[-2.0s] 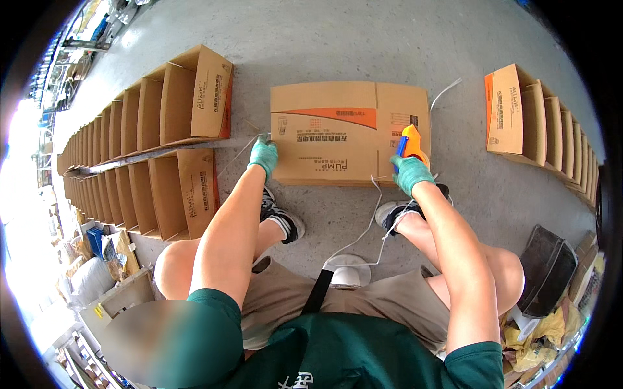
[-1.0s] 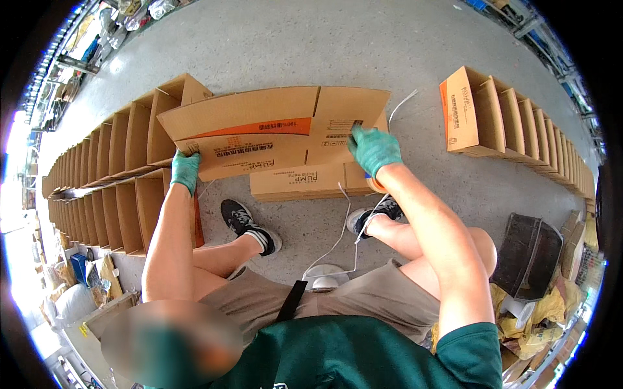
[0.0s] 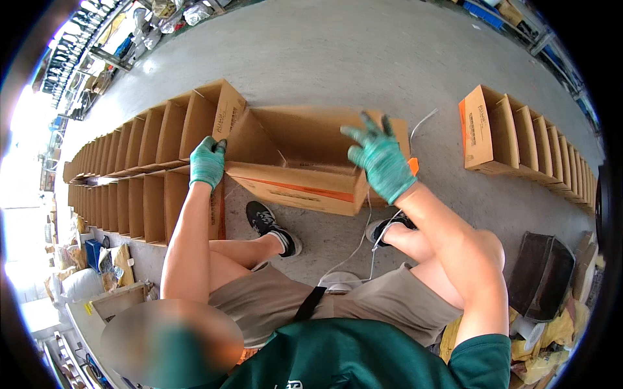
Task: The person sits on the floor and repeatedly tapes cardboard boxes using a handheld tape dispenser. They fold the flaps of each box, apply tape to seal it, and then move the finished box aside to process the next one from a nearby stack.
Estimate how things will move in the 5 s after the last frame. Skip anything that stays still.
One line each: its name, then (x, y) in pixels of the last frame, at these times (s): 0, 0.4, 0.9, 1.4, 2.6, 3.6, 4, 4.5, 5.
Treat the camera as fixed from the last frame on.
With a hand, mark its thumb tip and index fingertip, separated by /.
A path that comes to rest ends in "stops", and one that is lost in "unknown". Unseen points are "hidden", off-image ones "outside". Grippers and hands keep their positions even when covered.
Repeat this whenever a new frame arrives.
brown cardboard box with orange stripe: (307, 160) (321, 157) (320, 151) (316, 158) (327, 157) (320, 157) (307, 155) stops
orange and blue tape dispenser: (411, 169) (411, 169) (411, 169) (411, 169) (411, 169) (316, 130) (335, 145) (340, 144) (334, 148)
left hand: (226, 142)/(219, 150) (275, 168)/(270, 163) (281, 174)/(273, 156) (289, 170)/(267, 138) (270, 157)/(268, 138) (273, 156)/(273, 137) (269, 148)/(265, 127) (312, 143)/(334, 157) (292, 146)/(295, 154)
right hand: (363, 156)/(353, 147) (364, 159)/(359, 140) (374, 141)/(378, 128) (369, 141)/(374, 129) (389, 138)/(391, 123) (352, 123)/(351, 115) (362, 145)/(367, 141) (366, 141)/(373, 148) (357, 146)/(368, 148)

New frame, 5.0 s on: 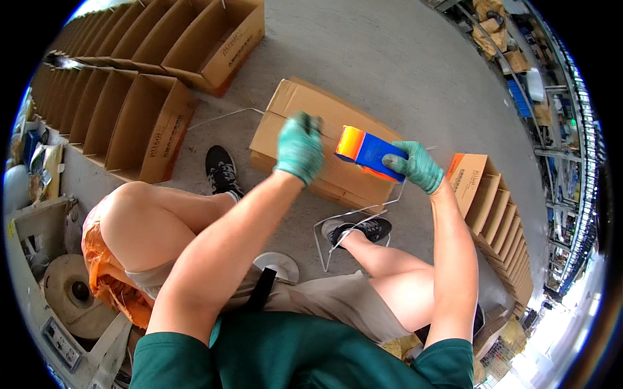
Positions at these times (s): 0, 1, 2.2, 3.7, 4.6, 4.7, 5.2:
brown cardboard box with orange stripe: (326, 138) (326, 141) (340, 145) (455, 125) (449, 174) stops
orange and blue tape dispenser: (371, 155) (356, 147) (391, 184) (383, 183) (383, 183) (383, 183) (377, 173)
left hand: (311, 117)/(309, 127) (283, 106)/(291, 91) (298, 121)/(289, 86) (367, 71)/(355, 70) (292, 160)/(297, 142) (288, 154)/(289, 140) (257, 136)/(255, 125)
right hand: (385, 160)/(384, 162) (365, 149)/(368, 136) (383, 173)/(378, 170) (494, 198)/(502, 184) (425, 194)/(430, 189) (433, 199)/(438, 191) (360, 191)/(361, 177)

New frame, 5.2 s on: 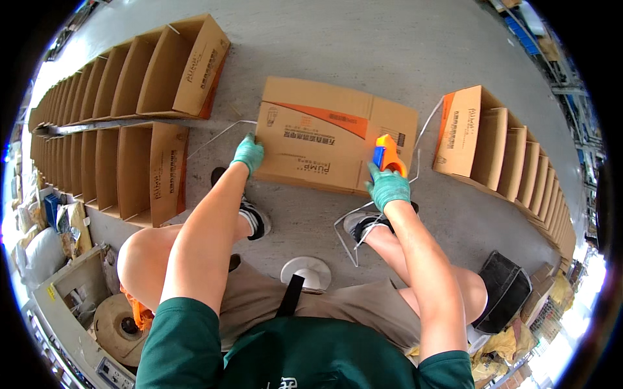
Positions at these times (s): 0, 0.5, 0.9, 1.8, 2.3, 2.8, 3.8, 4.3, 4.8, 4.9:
brown cardboard box with orange stripe: (336, 134) (338, 131) (302, 107) (287, 136) (316, 117) (332, 120) (336, 122) (336, 122) (329, 133) (323, 134)
orange and blue tape dispenser: (388, 158) (392, 161) (404, 167) (399, 199) stops
left hand: (258, 145)/(253, 134) (264, 134)/(260, 122) (209, 112)/(207, 97) (191, 94)/(185, 104) (231, 106)/(226, 104) (256, 124)/(256, 94) (293, 164)/(285, 120) (291, 147)/(265, 123) (279, 119)/(253, 90) (258, 113)/(247, 94)
right hand: (375, 180)/(374, 164) (379, 181)/(376, 167) (384, 176)/(388, 171) (383, 166)/(375, 151) (382, 148)/(368, 132) (387, 142)/(396, 114) (396, 146)/(394, 122) (423, 102)/(429, 98) (390, 144)/(399, 117) (386, 141)/(398, 112)

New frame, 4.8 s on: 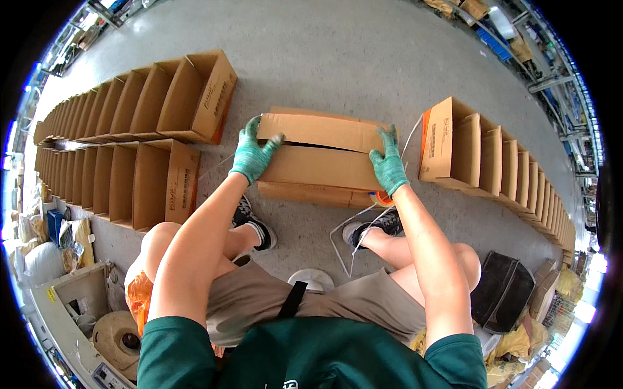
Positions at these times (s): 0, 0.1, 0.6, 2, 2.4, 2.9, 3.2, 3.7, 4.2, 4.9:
brown cardboard box with orange stripe: (321, 149) (316, 150) (316, 151) (323, 153) (320, 154) (309, 155) stops
orange and blue tape dispenser: (383, 197) (383, 197) (383, 197) (399, 156) (345, 137) (354, 151) (356, 151) (357, 151) (350, 152) (342, 149)
left hand: (279, 138)/(257, 115) (262, 134)/(251, 119) (263, 132)/(257, 115) (267, 129)/(261, 111) (270, 129)/(265, 111) (280, 127)/(274, 122) (302, 136)/(325, 152) (301, 130)/(337, 148) (311, 141)/(319, 148) (256, 146)/(255, 150)
right hand: (372, 153)/(377, 128) (369, 151)/(376, 125) (360, 150)/(373, 127) (389, 166)/(389, 160) (356, 141)/(352, 122) (367, 156)/(366, 153) (368, 155)/(367, 154) (368, 155)/(367, 153) (361, 157)/(364, 153) (347, 151)/(357, 151)

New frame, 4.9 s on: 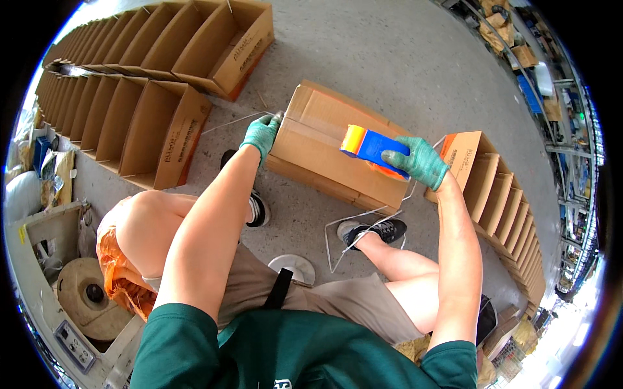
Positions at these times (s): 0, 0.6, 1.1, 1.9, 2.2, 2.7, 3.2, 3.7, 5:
brown cardboard box with orange stripe: (339, 146) (346, 146) (353, 148) (346, 146) (353, 150) (345, 146) (495, 161) (455, 278) (452, 272)
orange and blue tape dispenser: (376, 151) (416, 167) (430, 188) (409, 183) (402, 182) stops
black plastic bin: (488, 317) (488, 317) (488, 317) (488, 317) (488, 317) (488, 317) (488, 317) (488, 317) (507, 364)
left hand: (281, 117)/(277, 121) (294, 108)/(301, 95) (313, 123)/(302, 93) (299, 116)/(294, 87) (296, 113)/(295, 88) (273, 85)/(266, 99) (445, 66)/(454, 43) (424, 129)/(444, 115) (333, 87)/(342, 64)
right hand: (382, 156)/(389, 158) (422, 177)/(429, 178) (432, 194)/(438, 172) (424, 147)/(435, 140) (317, 117)/(335, 94) (422, 147)/(413, 140) (529, 245)/(519, 234) (434, 311)/(431, 308) (447, 341)/(446, 342)

